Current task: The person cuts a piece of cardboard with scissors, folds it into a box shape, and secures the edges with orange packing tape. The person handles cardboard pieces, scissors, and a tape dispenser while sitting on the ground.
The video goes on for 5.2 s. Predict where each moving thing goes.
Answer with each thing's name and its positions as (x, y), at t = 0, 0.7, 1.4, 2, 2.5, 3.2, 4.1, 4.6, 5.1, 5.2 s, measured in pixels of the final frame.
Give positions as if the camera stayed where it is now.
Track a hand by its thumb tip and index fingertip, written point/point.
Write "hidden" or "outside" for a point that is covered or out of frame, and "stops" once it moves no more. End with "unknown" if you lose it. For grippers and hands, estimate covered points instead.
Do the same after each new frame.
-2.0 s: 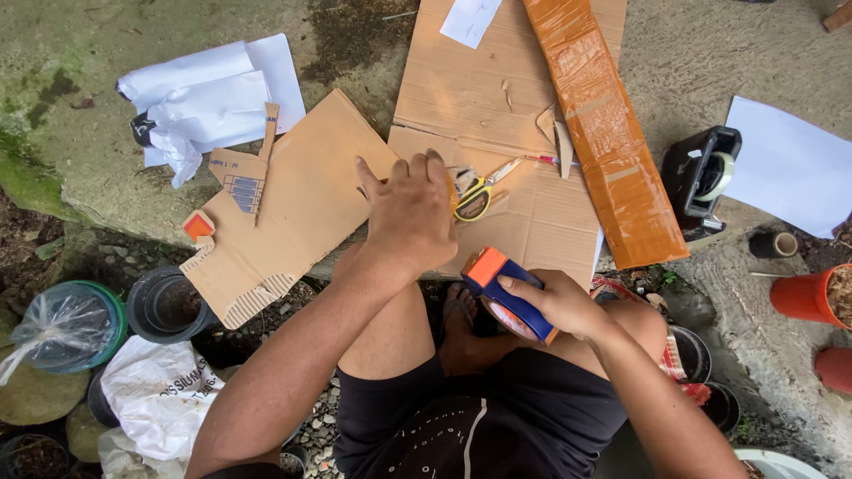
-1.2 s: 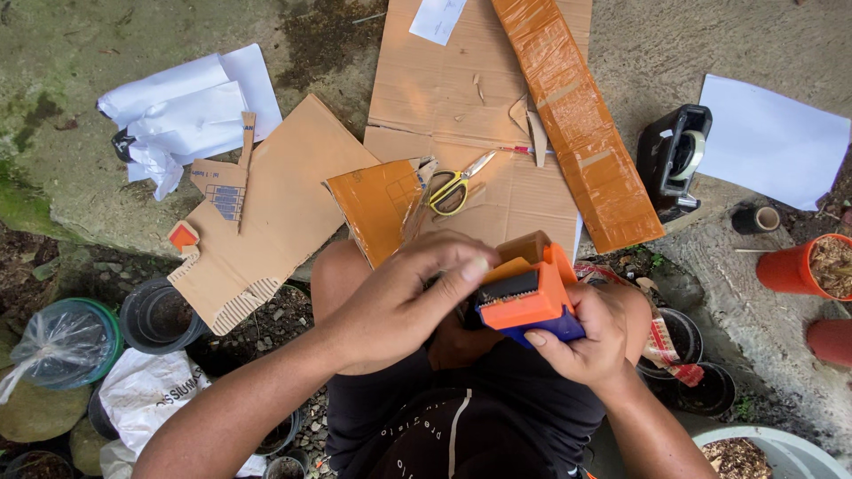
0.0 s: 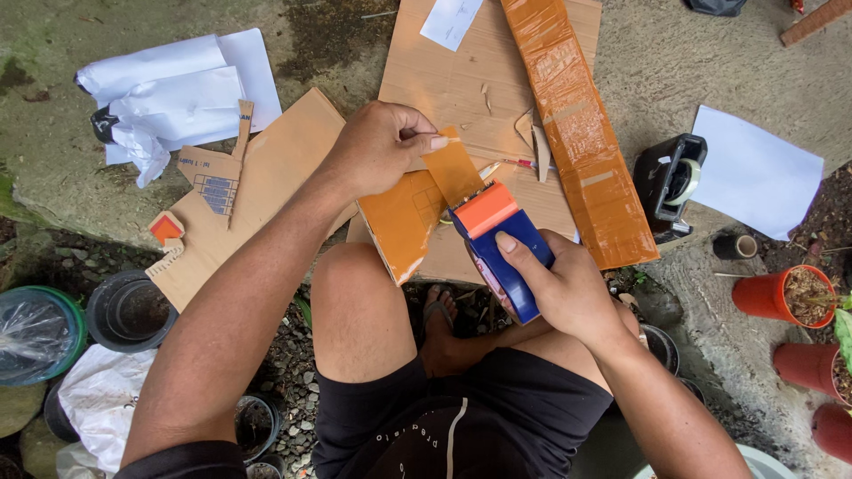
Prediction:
blue and orange tape dispenser: (503, 250) (505, 250) (508, 264) (520, 235) (525, 224) (537, 217) stops
triangular taped cardboard package: (403, 220) (423, 237) (438, 225) (439, 234) (446, 233) (423, 233) (473, 226) (447, 228) (449, 221) (448, 217)
left hand: (439, 146)/(431, 147) (472, 201)/(475, 145) (461, 185)/(457, 141) (470, 188)/(458, 139) (472, 178)/(460, 131) (457, 193)/(445, 144) (437, 192)/(437, 187) (441, 189)/(434, 185) (434, 176)/(429, 167) (415, 157)/(414, 159)
right hand: (504, 240)/(511, 255) (503, 243)/(510, 258) (507, 258)/(527, 280) (494, 207)/(526, 224) (502, 201)/(547, 219) (513, 217)/(546, 222) (483, 171)/(463, 124) (484, 150)/(439, 175) (486, 222)/(506, 173) (443, 242)/(475, 179)

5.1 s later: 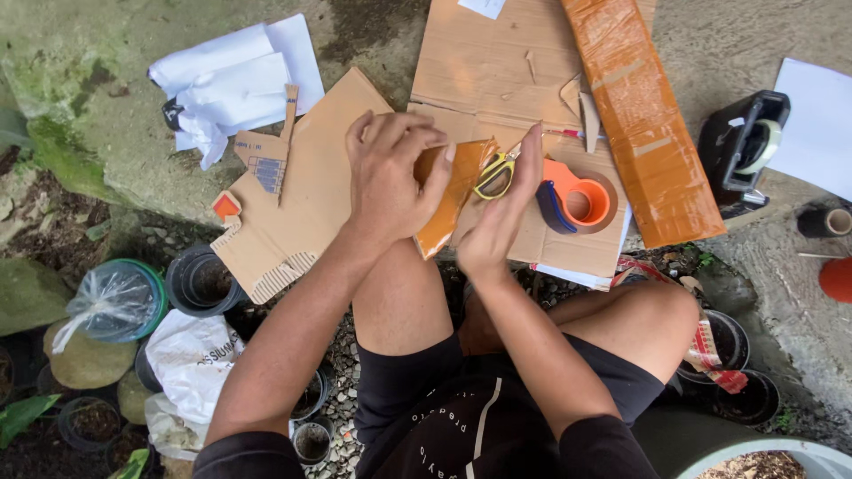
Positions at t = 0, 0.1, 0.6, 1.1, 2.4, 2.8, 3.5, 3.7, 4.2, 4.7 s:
blue and orange tape dispenser: (575, 198) (575, 198) (575, 198) (575, 198) (575, 198) (575, 198) (576, 201) (600, 249) (522, 353) (504, 306)
triangular taped cardboard package: (442, 189) (438, 184) (377, 193) (384, 201) (404, 172) (397, 189) (385, 203) stops
left hand: (443, 147)/(439, 139) (423, 128)/(425, 131) (359, 151)/(395, 134) (395, 192)/(400, 166) (404, 218)/(407, 189) (400, 220)/(392, 183) (388, 226)/(351, 169) (353, 243)/(358, 212) (454, 330)/(471, 322) (382, 201)/(382, 207)
right hand: (499, 195)/(524, 144) (451, 215)/(487, 150) (404, 226)/(420, 188) (430, 232)/(439, 205) (424, 234)/(421, 216) (424, 262)/(429, 223) (554, 212)/(586, 213) (583, 280)/(603, 247) (521, 417)/(546, 353) (493, 356)/(533, 308)

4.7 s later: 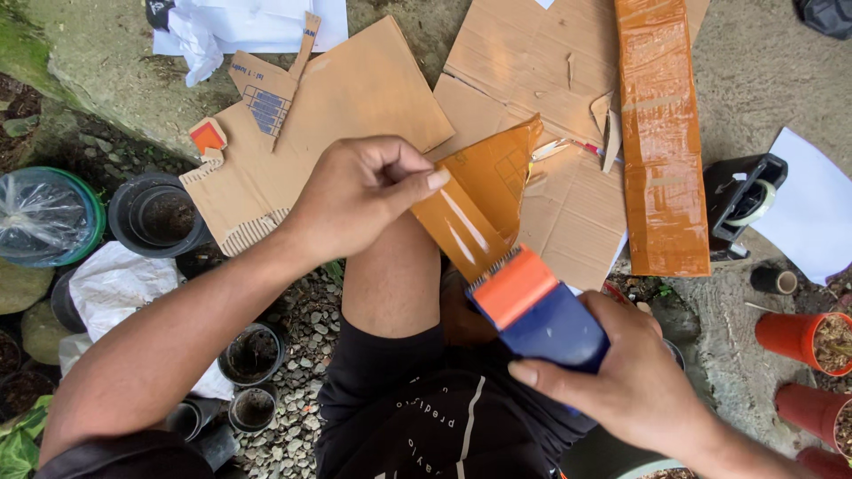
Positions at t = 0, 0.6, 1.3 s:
blue and orange tape dispenser: (539, 317) (528, 297) (529, 313)
left hand: (435, 180)/(430, 185) (445, 168)/(435, 176) (566, 197)/(594, 178)
right hand: (524, 368)/(568, 323) (504, 334)/(539, 331) (503, 343)/(533, 344)

